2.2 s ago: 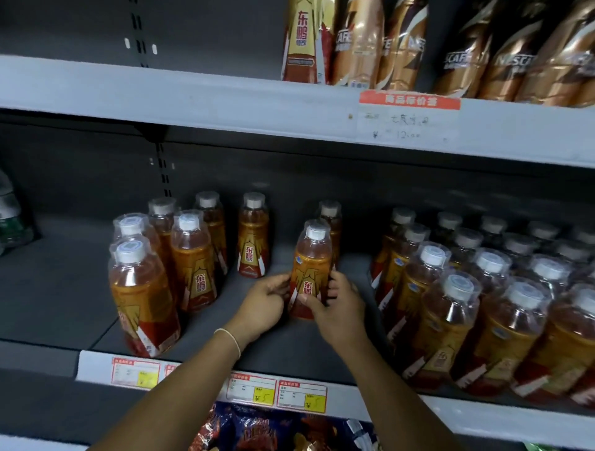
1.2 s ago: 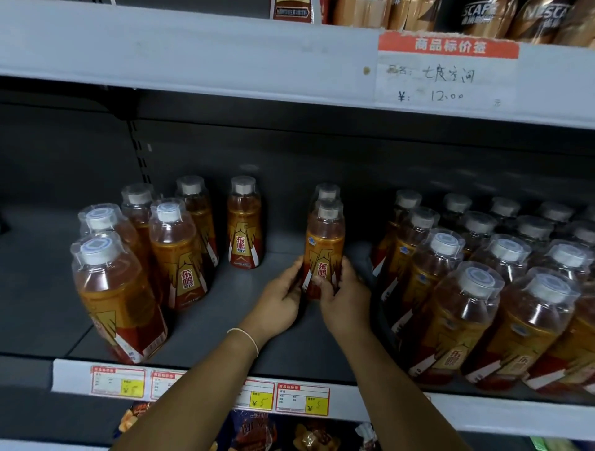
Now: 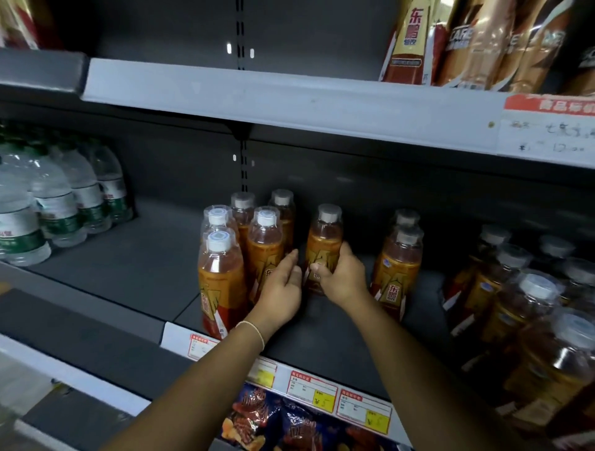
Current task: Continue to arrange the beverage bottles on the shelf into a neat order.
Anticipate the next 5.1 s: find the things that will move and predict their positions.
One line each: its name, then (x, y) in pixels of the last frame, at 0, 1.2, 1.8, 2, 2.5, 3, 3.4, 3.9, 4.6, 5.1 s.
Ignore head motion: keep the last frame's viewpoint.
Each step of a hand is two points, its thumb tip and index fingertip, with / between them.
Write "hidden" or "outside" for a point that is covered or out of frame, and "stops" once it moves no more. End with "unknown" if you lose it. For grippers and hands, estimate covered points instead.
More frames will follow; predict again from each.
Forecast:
amber energy drink bottle: (323, 248) (399, 300) (398, 299) (398, 301) (404, 282) stops
amber energy drink bottle: (222, 284) (222, 284) (222, 284) (222, 284) (222, 284) (237, 289) (307, 307) (376, 329) (393, 328) (396, 331)
left hand: (297, 268)/(296, 249) (375, 305)/(379, 296) (373, 308)/(377, 295) (369, 311)/(373, 304) (252, 284)/(264, 276) (210, 312)/(221, 290) (285, 349)/(290, 309) (357, 376)/(358, 336) (378, 374)/(373, 332) (352, 360)/(362, 320)
right hand: (314, 264)/(332, 249) (383, 337)/(407, 309) (385, 337)/(407, 315) (387, 338)/(403, 337) (243, 325)/(257, 297) (223, 324)/(245, 284) (292, 344)/(317, 303) (364, 369)/(387, 329) (388, 373)/(407, 333) (391, 370)/(410, 334)

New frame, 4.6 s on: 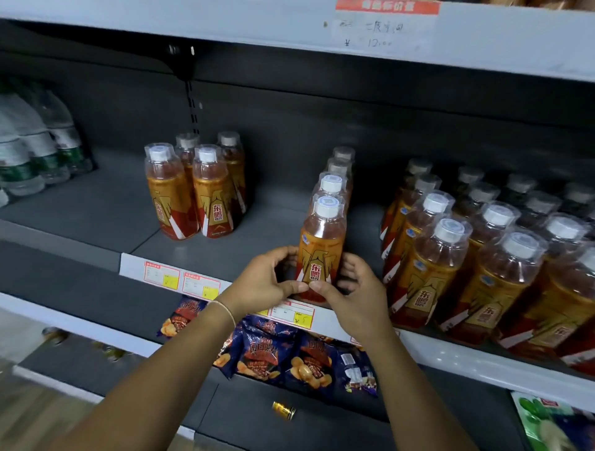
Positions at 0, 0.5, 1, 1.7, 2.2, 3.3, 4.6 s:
amber energy drink bottle: (321, 248) (322, 250) (321, 250) (323, 250) (331, 250) (362, 257) (364, 259)
left hand: (306, 285)/(305, 254) (287, 277)/(298, 245) (304, 183)/(335, 199) (318, 188)/(341, 200) (321, 188)/(348, 201) (352, 195)/(376, 209) (346, 206)/(376, 221)
right hand: (312, 282)/(333, 253) (316, 280)/(336, 253) (305, 282)/(329, 263) (303, 283)/(331, 273) (313, 281)/(342, 273) (343, 287)/(369, 279) (346, 287)/(376, 279)

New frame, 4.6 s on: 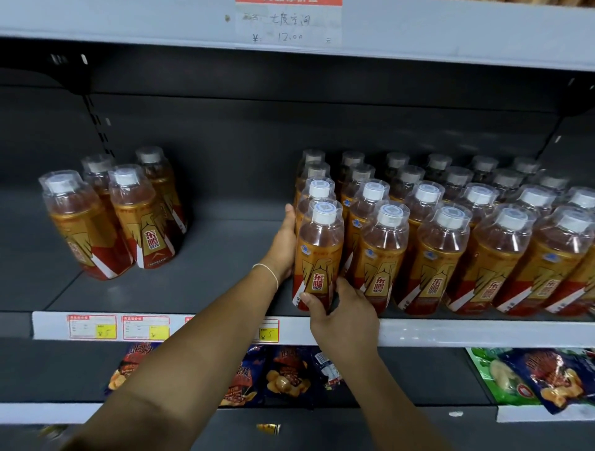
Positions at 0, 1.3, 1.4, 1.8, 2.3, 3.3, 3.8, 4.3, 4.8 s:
amber energy drink bottle: (86, 226) (86, 226) (86, 226) (86, 226) (86, 226) (86, 226) (86, 226) (75, 210) (98, 237)
amber energy drink bottle: (141, 217) (141, 217) (141, 217) (143, 216) (176, 224) (237, 192) (236, 190) (224, 159) (224, 159)
left hand: (291, 207)/(323, 217) (235, 227)/(235, 219) (206, 227)/(211, 218) (108, 227)/(114, 207) (138, 217)/(160, 227) (185, 205)/(208, 207) (199, 219)/(205, 212) (55, 205)/(66, 186) (64, 252)/(74, 232)
right hand: (306, 290)/(334, 274) (247, 277)/(253, 265) (222, 268)/(228, 254) (144, 251)/(151, 220) (166, 253)/(181, 229) (224, 214)/(249, 206) (223, 214)/(246, 206) (111, 249)/(129, 225) (96, 269)/(120, 232)

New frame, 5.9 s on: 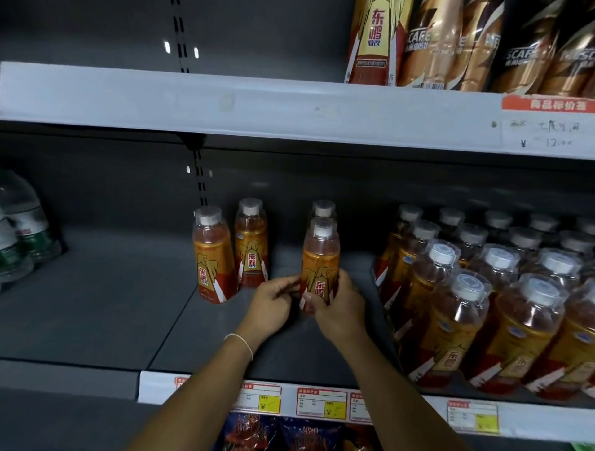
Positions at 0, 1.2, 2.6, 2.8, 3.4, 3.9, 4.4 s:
amber energy drink bottle: (319, 266) (320, 232) stops
amber energy drink bottle: (214, 255) (200, 255) (316, 301) (323, 297) (324, 292) (320, 291) (323, 269)
left hand: (286, 297)/(304, 278) (189, 280)/(204, 261) (305, 333)/(301, 296) (309, 329)/(303, 291) (308, 322)/(301, 287) (304, 319)/(303, 291) (211, 288)/(220, 263)
right hand: (306, 293)/(329, 269) (238, 286)/(250, 275) (314, 330)/(329, 299) (321, 326)/(333, 294) (326, 322)/(332, 287) (325, 321)/(339, 301) (248, 274)/(270, 246)

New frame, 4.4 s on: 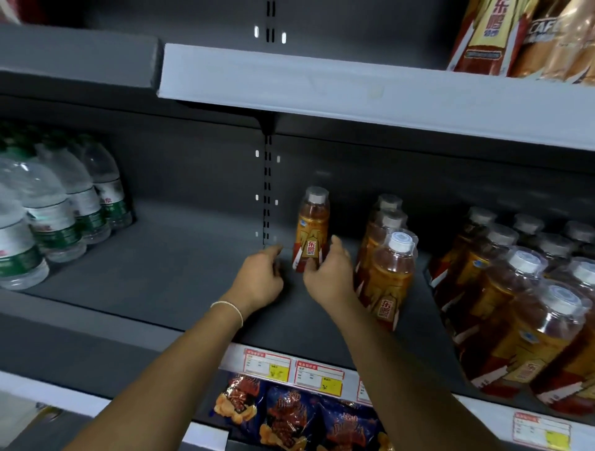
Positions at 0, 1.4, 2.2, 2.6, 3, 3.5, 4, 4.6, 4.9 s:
amber energy drink bottle: (311, 230) (363, 309) (389, 314) (390, 313) (389, 314) (385, 314) (400, 316) (438, 323) (445, 323)
left hand: (273, 270)/(280, 247) (350, 323)/(352, 309) (377, 325)/(379, 309) (370, 312)/(377, 310) (351, 241)/(347, 241) (360, 233)/(393, 247) (367, 234)/(406, 250) (397, 238)/(437, 254) (402, 240)/(445, 260)
right hand: (309, 261)/(330, 235) (346, 352)/(377, 309) (372, 357)/(401, 312) (374, 355)/(402, 313) (371, 358)/(410, 323) (359, 363)/(397, 352) (377, 356)/(410, 333) (410, 360)/(439, 341) (421, 359)/(448, 342)

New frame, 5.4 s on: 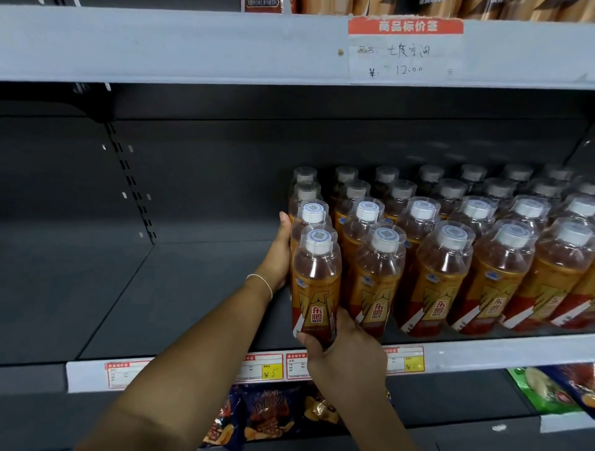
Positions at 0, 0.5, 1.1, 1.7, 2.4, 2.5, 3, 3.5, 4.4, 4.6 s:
left hand: (283, 214)/(322, 224) (290, 281)/(290, 253) (330, 328)/(305, 284) (325, 326)/(304, 284) (382, 334)/(353, 340) (390, 323)/(362, 345) (383, 313)/(361, 337) (434, 323)/(406, 342) (448, 315)/(417, 332) (447, 321)/(420, 340)
right hand: (297, 326)/(327, 307) (314, 332)/(329, 325) (352, 317)/(379, 321) (355, 317)/(382, 332) (423, 328)/(448, 335) (421, 330)/(446, 334) (420, 323)/(444, 323) (477, 316)/(501, 306) (464, 314)/(485, 289) (478, 318)/(493, 296)

